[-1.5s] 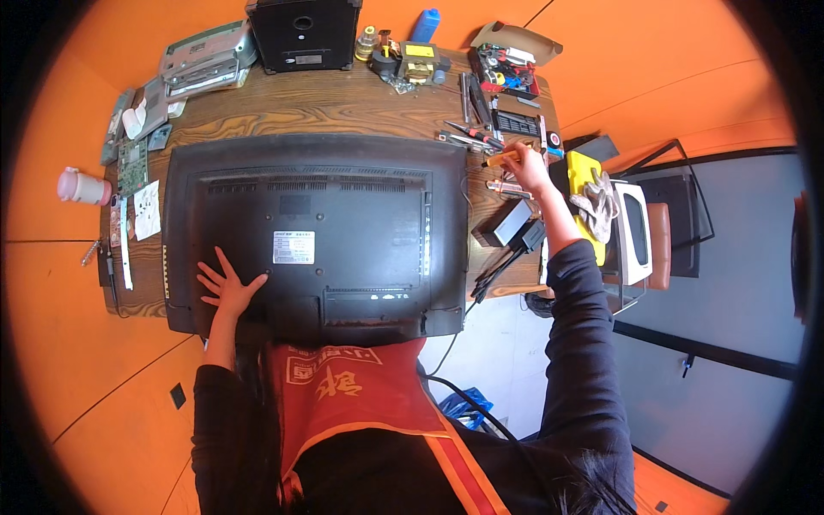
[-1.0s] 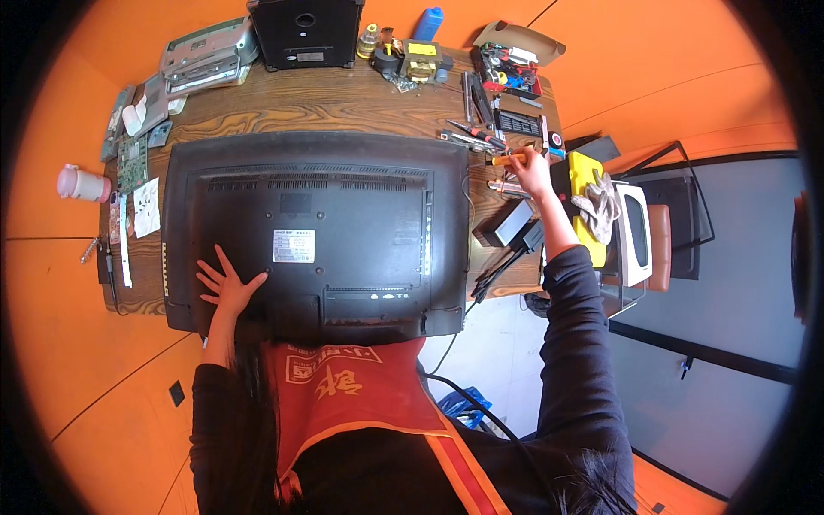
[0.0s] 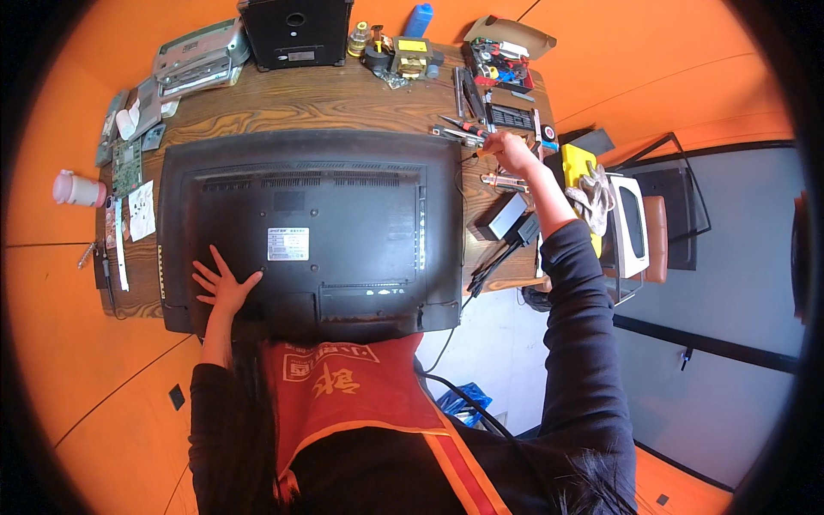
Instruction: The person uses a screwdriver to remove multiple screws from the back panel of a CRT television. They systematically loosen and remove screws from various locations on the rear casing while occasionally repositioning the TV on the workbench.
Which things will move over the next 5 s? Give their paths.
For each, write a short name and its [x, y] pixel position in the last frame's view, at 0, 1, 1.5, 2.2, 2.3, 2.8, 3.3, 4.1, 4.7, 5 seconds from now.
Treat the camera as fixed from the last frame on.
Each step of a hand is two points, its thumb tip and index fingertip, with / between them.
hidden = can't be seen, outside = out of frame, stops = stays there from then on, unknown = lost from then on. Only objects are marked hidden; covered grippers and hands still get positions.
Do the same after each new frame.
yellow-handled screwdriver: [485, 151] [506, 138] [473, 146] [466, 152] [466, 153] [465, 151] [460, 143] [354, 171] [237, 216] [246, 227]
right hand: [480, 152]/[485, 148] [514, 132]/[510, 146] [481, 161]/[486, 170] [457, 164]/[463, 167] [458, 167]/[462, 169] [462, 170]/[460, 165] [452, 158]/[454, 152] [379, 166]/[374, 159] [225, 264]/[222, 256] [230, 255]/[227, 255]

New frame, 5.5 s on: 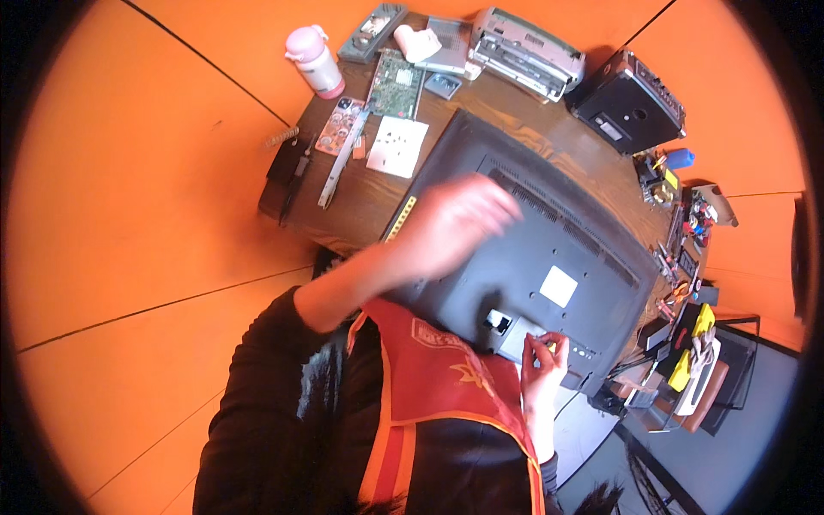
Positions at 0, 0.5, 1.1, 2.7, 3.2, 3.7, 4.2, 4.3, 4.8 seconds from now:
yellow-handled screwdriver: [548, 346] [538, 347] [546, 347] [620, 376] [636, 396] [638, 409] [643, 402] stops
left hand: [496, 220]/[507, 216] outside outside [593, 305]/[598, 293] unknown
right hand: [529, 342]/[530, 340] [519, 345]/[520, 343] [526, 343]/[528, 341] [618, 385]/[619, 373] [638, 400]/[640, 394] [641, 412]/[641, 406] [645, 402]/[645, 398] stops

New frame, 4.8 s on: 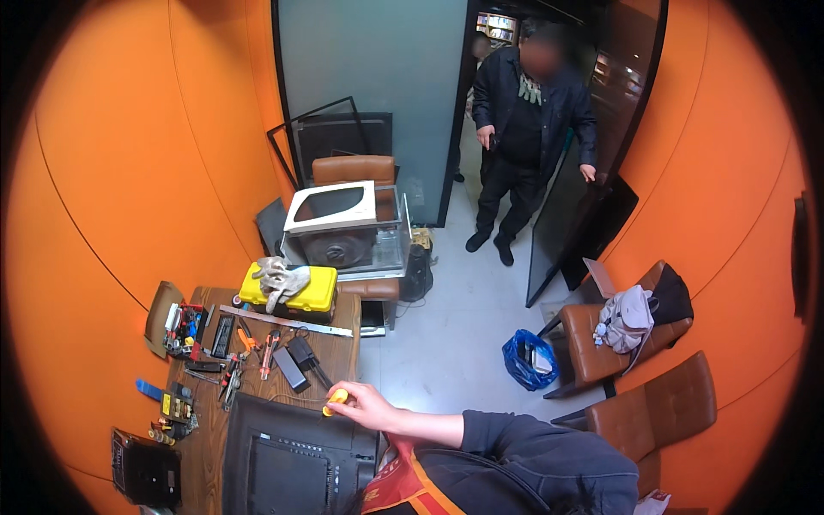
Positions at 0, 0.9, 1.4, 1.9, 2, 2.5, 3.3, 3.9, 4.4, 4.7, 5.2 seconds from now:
yellow-handled screwdriver: [333, 403] [347, 414] [356, 413] [346, 405] [348, 401] [349, 385] [305, 384] [299, 377] [299, 376] [286, 381] [276, 388]
right hand: [329, 405]/[329, 397] [342, 419]/[343, 410] [351, 420]/[355, 408] [341, 414]/[343, 397] [342, 410]/[344, 394] [344, 390]/[350, 376] [301, 386]/[302, 382] [291, 374]/[298, 374] [290, 373]/[300, 374] [278, 385]/[288, 380] [281, 396]/[277, 387]

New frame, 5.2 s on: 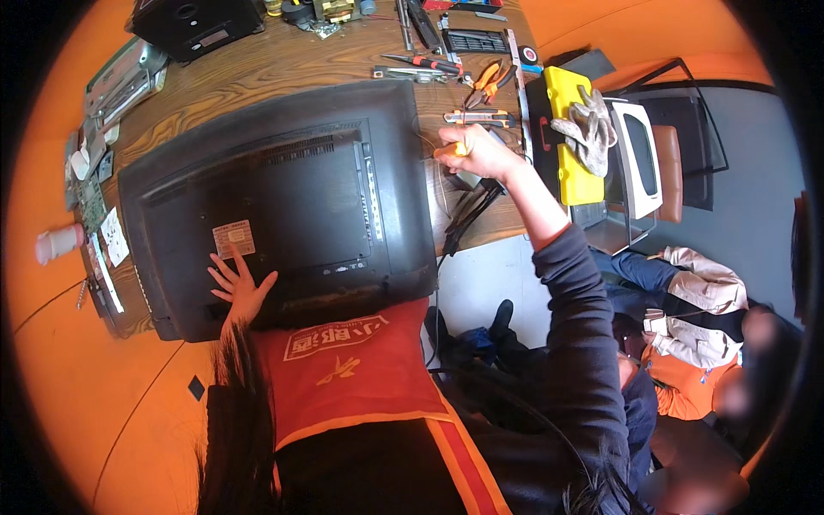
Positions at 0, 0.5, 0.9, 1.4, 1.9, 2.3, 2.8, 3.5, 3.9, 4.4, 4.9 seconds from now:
right hand: [439, 160]/[451, 152] [440, 149]/[447, 143] [445, 153]/[449, 150] [436, 171]/[447, 165] [450, 162]/[448, 155] [446, 157]/[446, 154] [460, 158]/[449, 147] [450, 147]/[448, 138] [443, 149]/[446, 132] [432, 152]/[442, 134] [450, 153]/[451, 142]

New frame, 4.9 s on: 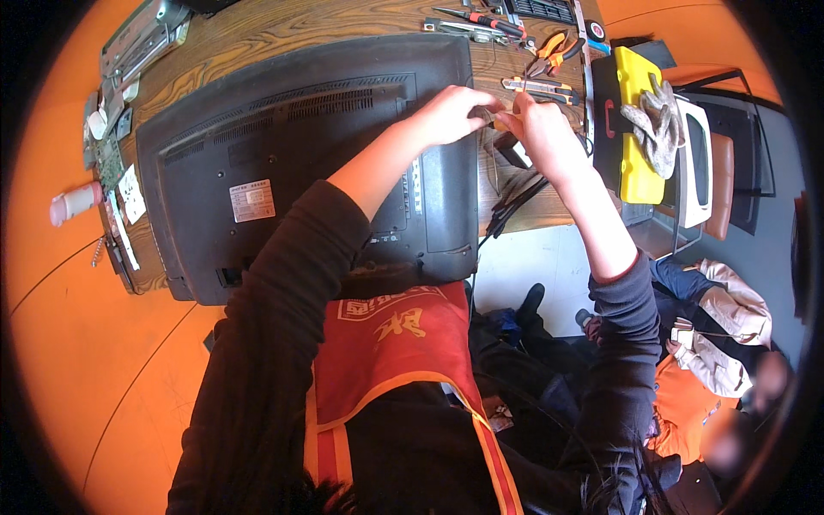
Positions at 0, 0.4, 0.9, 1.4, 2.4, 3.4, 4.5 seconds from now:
yellow-handled screwdriver: [501, 120] [512, 123] [546, 146] [552, 204] [523, 266] [518, 241] hidden
left hand: [482, 119]/[497, 106] [456, 120]/[470, 111] [495, 144]/[500, 140] [142, 195]/[143, 189] [332, 225]/[282, 165] unknown
right hand: [508, 124]/[511, 111] [516, 124]/[516, 111] [565, 149]/[570, 138] [574, 209]/[579, 199] [519, 262]/[525, 256] [520, 237]/[519, 234] [477, 196]/[475, 193]

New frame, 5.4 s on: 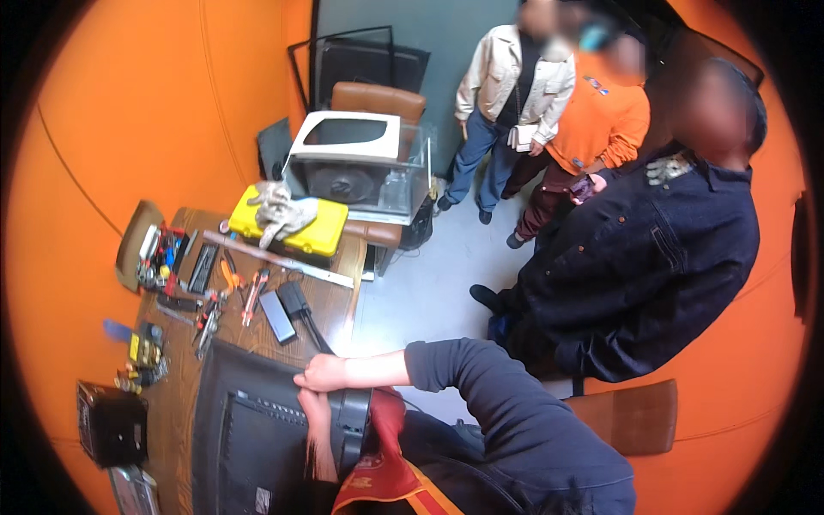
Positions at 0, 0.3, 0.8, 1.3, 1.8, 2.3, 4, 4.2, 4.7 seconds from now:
left hand: [322, 377]/[317, 375] [335, 376]/[332, 370] [343, 380]/[326, 372] [342, 369]/[327, 363] [350, 368]/[329, 364] [347, 367]/[325, 364] [344, 371]/[328, 372] [318, 392]/[309, 389] [321, 381]/[318, 374]
right hand: [308, 385]/[310, 379] [335, 376]/[336, 368] [334, 366]/[320, 366] [336, 368]/[331, 363] [333, 375]/[322, 366] [335, 368]/[321, 361] [335, 365]/[323, 357] [340, 362]/[329, 357] [346, 363]/[336, 351]

